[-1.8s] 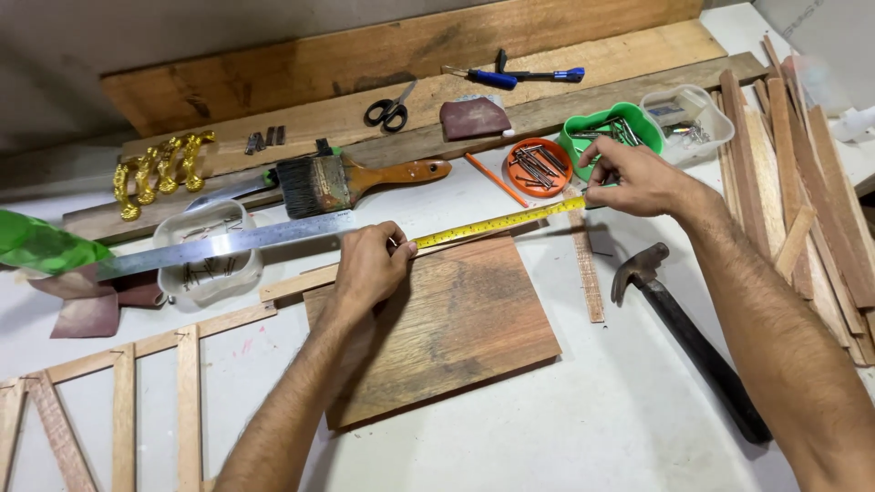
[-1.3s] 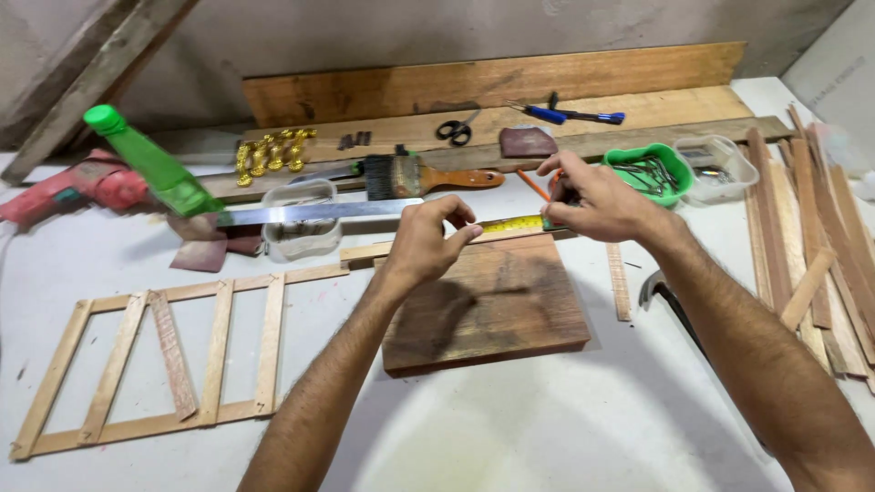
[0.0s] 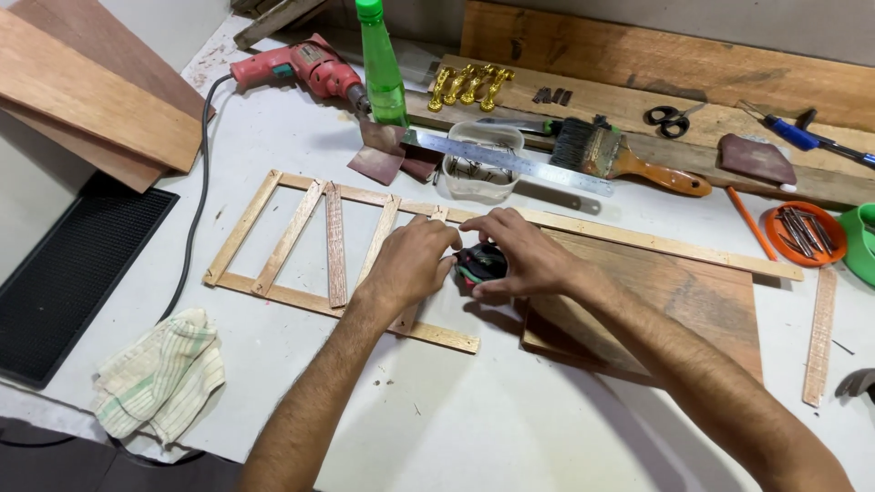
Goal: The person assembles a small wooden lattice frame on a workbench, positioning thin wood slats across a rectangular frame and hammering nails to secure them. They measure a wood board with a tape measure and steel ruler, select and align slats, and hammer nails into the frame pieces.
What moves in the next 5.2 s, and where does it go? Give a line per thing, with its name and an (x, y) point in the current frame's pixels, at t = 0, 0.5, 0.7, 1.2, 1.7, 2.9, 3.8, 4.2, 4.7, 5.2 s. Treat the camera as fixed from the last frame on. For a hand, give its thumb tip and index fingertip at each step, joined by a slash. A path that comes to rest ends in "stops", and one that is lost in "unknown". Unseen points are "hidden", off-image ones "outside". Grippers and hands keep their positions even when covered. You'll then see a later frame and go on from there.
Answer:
long thin wood slat: (643, 242) (643, 242) (643, 242) (642, 252) (641, 251) (645, 252) (661, 250) stops
short pale wood slat: (820, 336) (820, 336) (820, 336) (820, 336) (820, 336) (820, 336) (820, 336) (830, 345) (833, 335) (869, 332)
left hand: (453, 265)/(452, 249) (591, 265)/(585, 247) (628, 266)/(629, 242) (634, 252)/(628, 240) (632, 254)/(630, 247) (629, 256)/(628, 240) (796, 324)/(810, 286) (855, 351)/(834, 323) (835, 348)/(805, 342) (836, 327)/(826, 317)
right hand: (479, 294)/(464, 229) (664, 268)/(678, 245) (714, 285)/(723, 272) (738, 275)/(736, 261) (736, 283)/(745, 276) (742, 280)/(739, 263) outside outside outside outside

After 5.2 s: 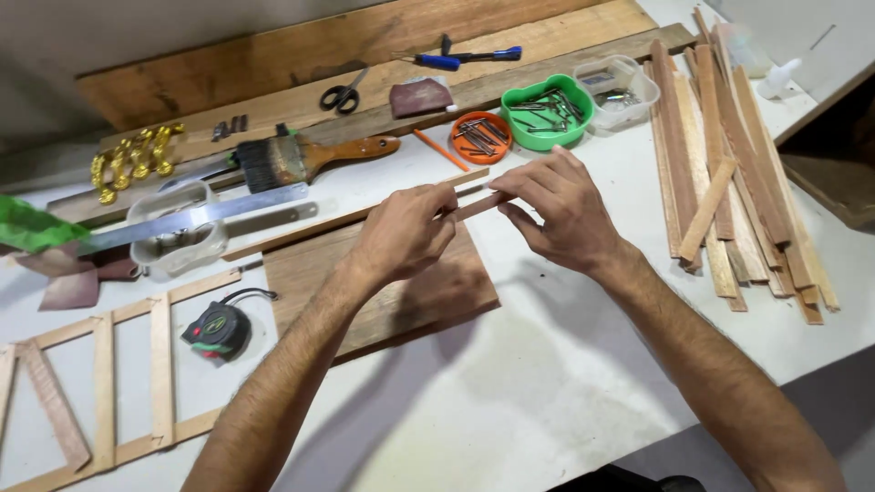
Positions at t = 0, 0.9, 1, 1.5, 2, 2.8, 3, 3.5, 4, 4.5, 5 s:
short pale wood slat: (476, 208) (352, 275) (351, 272) (355, 269) (356, 276) (387, 240) (385, 226) (407, 229) (526, 209) (638, 229) (652, 230)
short tan wood slat: (707, 208) (707, 208) (707, 208) (707, 208) (707, 208) (707, 208) (707, 208) (707, 208) (707, 208) (707, 208) (737, 208)
left hand: (451, 218)/(447, 213) (316, 295)/(309, 289) (316, 292)/(309, 286) (315, 283)/(304, 283) (305, 305)/(311, 296) (349, 247)/(345, 239) (357, 221)/(341, 193) (355, 222)/(334, 194) (507, 195)/(496, 165) (638, 211)/(641, 175) (674, 227)/(692, 195)
right hand: (502, 209)/(495, 186) (389, 268)/(386, 260) (389, 275)/(389, 260) (393, 263)/(399, 254) (397, 278)/(396, 271) (413, 252)/(422, 252) (403, 247)/(407, 248) (397, 231)/(400, 231) (526, 211)/(523, 211) (651, 209)/(655, 218) (729, 223)/(754, 197)

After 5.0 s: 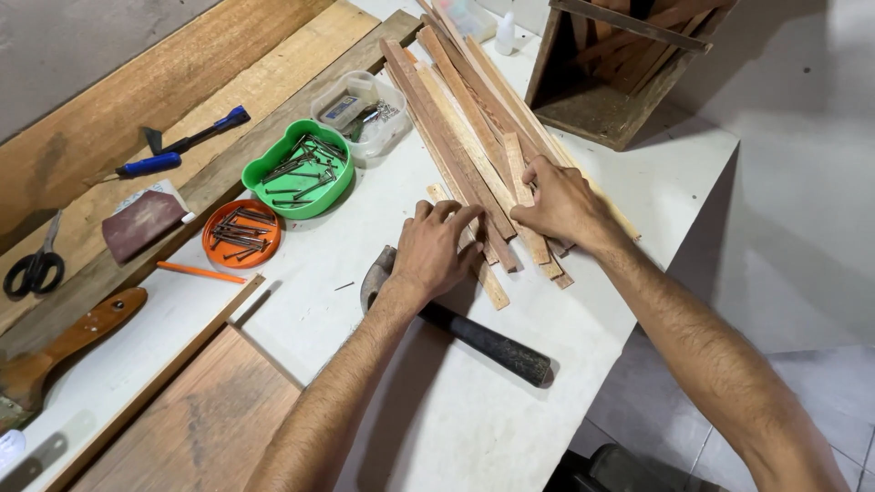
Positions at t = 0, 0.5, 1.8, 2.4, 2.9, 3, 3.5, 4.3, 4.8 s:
long thin wood slat: (144, 394) (144, 394) (134, 422) (146, 418) (140, 418) (139, 418) (130, 426) (128, 435) (122, 438)
left hand: (477, 248)/(477, 208) (476, 247)/(479, 212) outside outside outside outside outside outside outside
right hand: (525, 214)/(534, 176) (510, 204)/(525, 186) (149, 436)/(97, 420) (164, 412)/(151, 401) (163, 402)/(142, 396) (161, 404)/(142, 395) (157, 405)/(142, 397) (170, 396)/(159, 389) (169, 396)/(157, 392)

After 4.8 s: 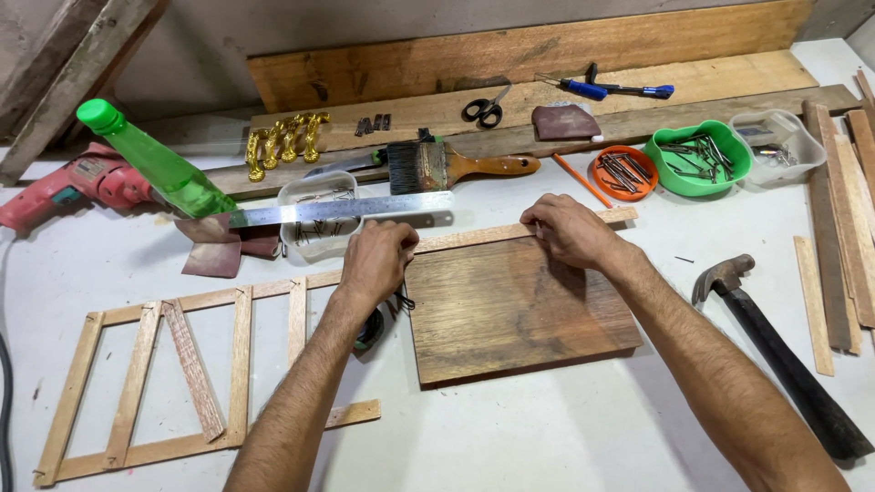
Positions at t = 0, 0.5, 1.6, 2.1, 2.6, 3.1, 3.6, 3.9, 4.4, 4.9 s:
steel ruler: (339, 209) (339, 209) (339, 209) (328, 205) (318, 175) (333, 161) stops
left hand: (413, 254)/(411, 244) (404, 249)/(403, 239) (444, 163)/(437, 154) (305, 196)/(298, 192) (288, 221)/(296, 211) (308, 218)/(296, 212) (293, 209)/(294, 207) (300, 214)/(308, 205) (305, 215)/(304, 211) (373, 183)/(364, 177)
right hand: (538, 231)/(528, 223) (533, 235)/(520, 223) (593, 213)/(590, 197) (398, 215)/(388, 191) (383, 142)/(368, 131) (373, 182)/(367, 174) (365, 195)/(355, 189) (361, 199)/(348, 189) (368, 198)/(358, 190) (397, 186)/(399, 181)

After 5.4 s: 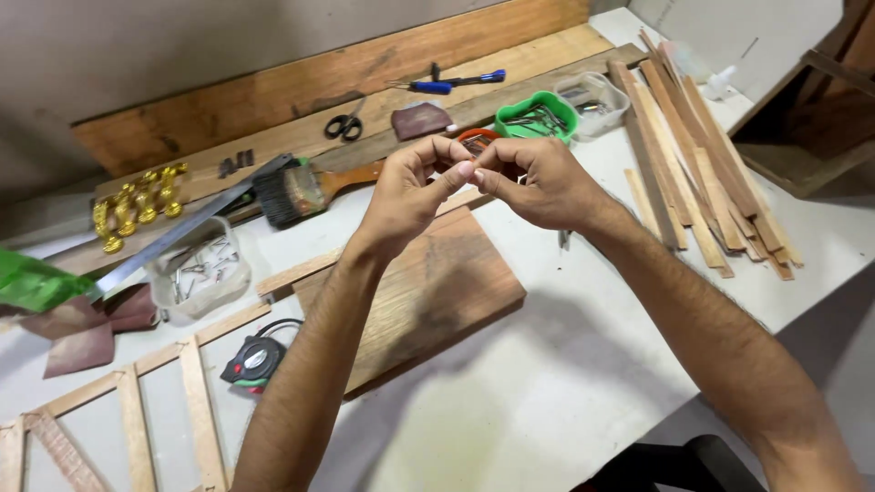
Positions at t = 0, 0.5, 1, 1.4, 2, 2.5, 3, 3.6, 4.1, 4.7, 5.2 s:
black-handled claw hammer: (565, 238) (637, 269) (623, 238) (572, 192) (532, 196) (527, 204) (529, 194) (530, 220) (536, 195) (531, 217) (531, 231)
small steel nail: (473, 167) (569, 183) (521, 171) (448, 198) (452, 202) stops
left hand: (469, 167)/(469, 161) (577, 170)/(575, 166) (528, 170)/(527, 169) (449, 191)/(449, 191) (457, 195)/(454, 194) (458, 202)/(454, 201) (459, 202)/(454, 204) (460, 204)/(453, 205) (463, 216)/(445, 194) stops
right hand: (475, 179)/(474, 178) (602, 243)/(614, 225) (596, 227)/(609, 225) (543, 177)/(540, 177) (494, 184)/(497, 178) (492, 190)/(499, 188) (495, 176)/(492, 167) (492, 201)/(501, 200) (501, 167)/(504, 173) (492, 191)/(495, 189) (492, 200)/(497, 200)

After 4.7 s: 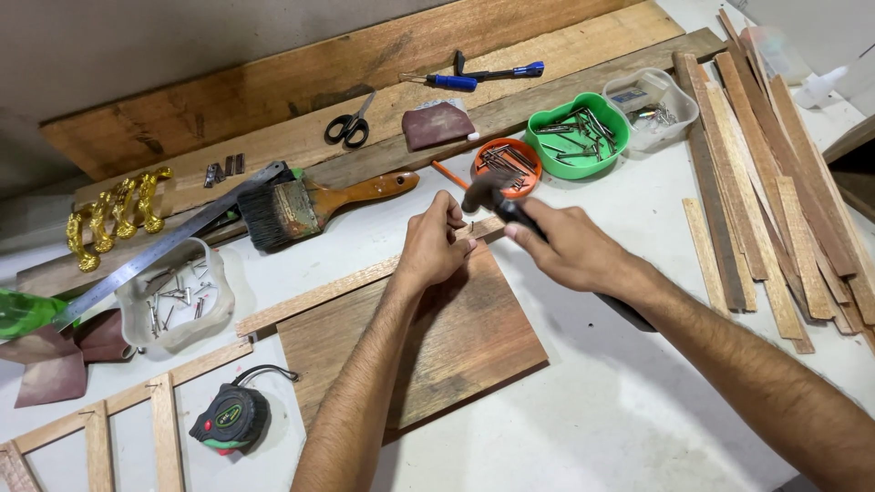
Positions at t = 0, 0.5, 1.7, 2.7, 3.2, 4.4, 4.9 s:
long thin wood slat: (379, 272) (377, 273) (383, 269) (393, 277) (357, 287) (352, 285) (343, 308)
black-handled claw hammer: (558, 249) (558, 264) (600, 258) (634, 286) stops
left hand: (478, 242)/(458, 218) (478, 241)/(457, 219) (475, 239)/(471, 225) (386, 287)/(371, 267) (276, 324)/(265, 311) (254, 323)/(252, 310) (245, 366)/(215, 345)
right hand: (511, 230)/(516, 223) (510, 240)/(517, 235) (564, 244)/(569, 243) (547, 278)/(554, 263) (375, 308)/(377, 288) (308, 301)/(309, 286) (296, 333)/(285, 303)

